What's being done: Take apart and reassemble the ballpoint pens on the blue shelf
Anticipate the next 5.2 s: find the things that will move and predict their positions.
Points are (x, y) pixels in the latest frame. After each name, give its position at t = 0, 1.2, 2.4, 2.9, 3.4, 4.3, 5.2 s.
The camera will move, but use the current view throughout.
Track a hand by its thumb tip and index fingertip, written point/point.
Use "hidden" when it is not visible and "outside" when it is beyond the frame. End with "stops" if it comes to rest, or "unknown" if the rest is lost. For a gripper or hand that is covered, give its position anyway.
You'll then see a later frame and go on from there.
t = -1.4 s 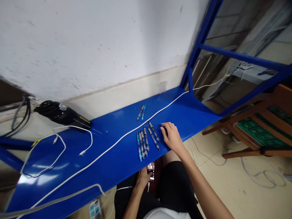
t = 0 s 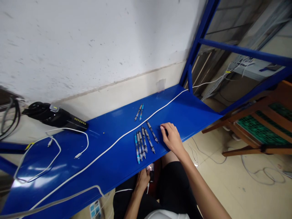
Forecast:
gray ballpoint pen: (138, 113) (138, 113) hidden (133, 108) (173, 130) (165, 125) (159, 125)
right hand: (162, 127)/(159, 127) (162, 127)/(160, 128) (132, 113)/(138, 113) (135, 114)/(137, 115) (171, 140)/(171, 141) (163, 128)/(162, 126) (161, 130)/(159, 135)

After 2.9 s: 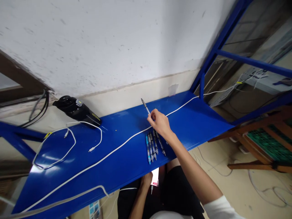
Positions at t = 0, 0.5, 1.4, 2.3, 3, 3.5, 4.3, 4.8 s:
gray ballpoint pen: (147, 109) (187, 135) (178, 129) (172, 128) (169, 131) (167, 129) (164, 124) (164, 124)
left hand: (155, 167)/(153, 165) (153, 169)/(153, 165) (155, 170)/(155, 168) (174, 126)/(175, 126) (174, 131)/(169, 130) (172, 128)/(165, 130) (157, 117)/(157, 119) (160, 119)/(160, 120)
right hand: (149, 115)/(150, 116) (184, 144)/(184, 145) (176, 132)/(174, 130) (173, 133)/(170, 138) (170, 134)/(171, 134) (171, 134)/(168, 131) stops

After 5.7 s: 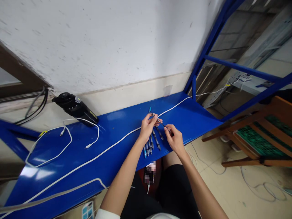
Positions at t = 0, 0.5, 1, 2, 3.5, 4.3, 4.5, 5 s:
gray ballpoint pen: (157, 120) (162, 123) (163, 124) (163, 125) (161, 122) (160, 123) (160, 123) (162, 125)
left hand: (157, 116)/(158, 116) (167, 125)/(164, 122) (168, 128)/(166, 126) (167, 126)/(167, 124) (164, 121)/(164, 118) (161, 120)/(165, 116) (162, 120)/(166, 117) (156, 117)/(157, 115)
right hand: (165, 128)/(165, 128) (164, 130)/(167, 129) (165, 130)/(166, 129) (166, 129)/(165, 128) (163, 131)/(163, 130) (160, 138)/(156, 134) stops

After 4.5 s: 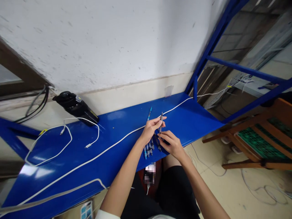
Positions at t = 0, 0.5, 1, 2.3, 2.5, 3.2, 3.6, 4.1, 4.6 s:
light blue ballpoint pen: (150, 114) (150, 114) (149, 115) (168, 113) (178, 121) (166, 121) stops
left hand: (163, 121)/(167, 118) (157, 117)/(158, 116) (147, 118)/(148, 118) (167, 123)/(165, 122) (169, 128)/(169, 127) (168, 122)/(172, 119) (169, 121)/(170, 123) stops
right hand: (161, 139)/(157, 136) (159, 140)/(158, 134) (163, 132)/(162, 133) (168, 130)/(165, 128) (173, 128)/(171, 128) (169, 131)/(167, 136) (168, 132)/(169, 138) (169, 130)/(168, 138) (169, 131)/(167, 136)

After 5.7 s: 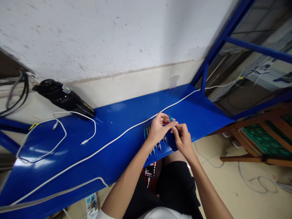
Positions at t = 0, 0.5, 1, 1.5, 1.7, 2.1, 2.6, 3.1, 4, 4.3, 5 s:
light blue ballpoint pen: (173, 122) (168, 118) (163, 116) (165, 116) (170, 119) (173, 123) stops
left hand: (178, 122)/(170, 118) (171, 115)/(167, 116) (164, 111)/(163, 112) (167, 112)/(165, 112) (173, 117)/(170, 116) (178, 124)/(176, 122) (178, 124)/(177, 125) (177, 123)/(177, 123) (176, 123)/(175, 122) (177, 123)/(175, 122) (177, 124)/(178, 125)
right hand: (173, 128)/(174, 129) (173, 127)/(173, 123) (175, 126)/(172, 123) (174, 126)/(172, 124) (173, 127)/(173, 123) (174, 127)/(178, 129) (175, 127)/(175, 127) (174, 128)/(172, 126) (174, 127)/(173, 126) (174, 128)/(172, 128) (175, 130)/(171, 135)

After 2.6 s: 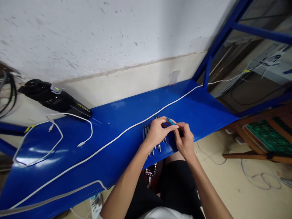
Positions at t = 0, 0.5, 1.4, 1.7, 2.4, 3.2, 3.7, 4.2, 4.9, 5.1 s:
light blue ballpoint pen: (173, 123) (172, 123) (171, 121) (172, 121) (172, 122) (167, 119) (168, 119) (165, 125) stops
left hand: (178, 124)/(178, 125) (177, 123)/(177, 123) (177, 123)/(175, 122) (177, 123)/(175, 122) (178, 124)/(179, 125) (171, 118)/(175, 116) (171, 119)/(175, 116) (145, 135)/(147, 125) (143, 152)/(144, 138) (146, 155)/(148, 140)
right hand: (175, 127)/(175, 127) (175, 128)/(172, 126) (174, 128)/(174, 127) (174, 128)/(173, 128) (175, 130)/(172, 135) (166, 139)/(162, 133) (166, 139)/(163, 134) (168, 135)/(164, 129) (163, 136)/(162, 131) (163, 135)/(162, 130)

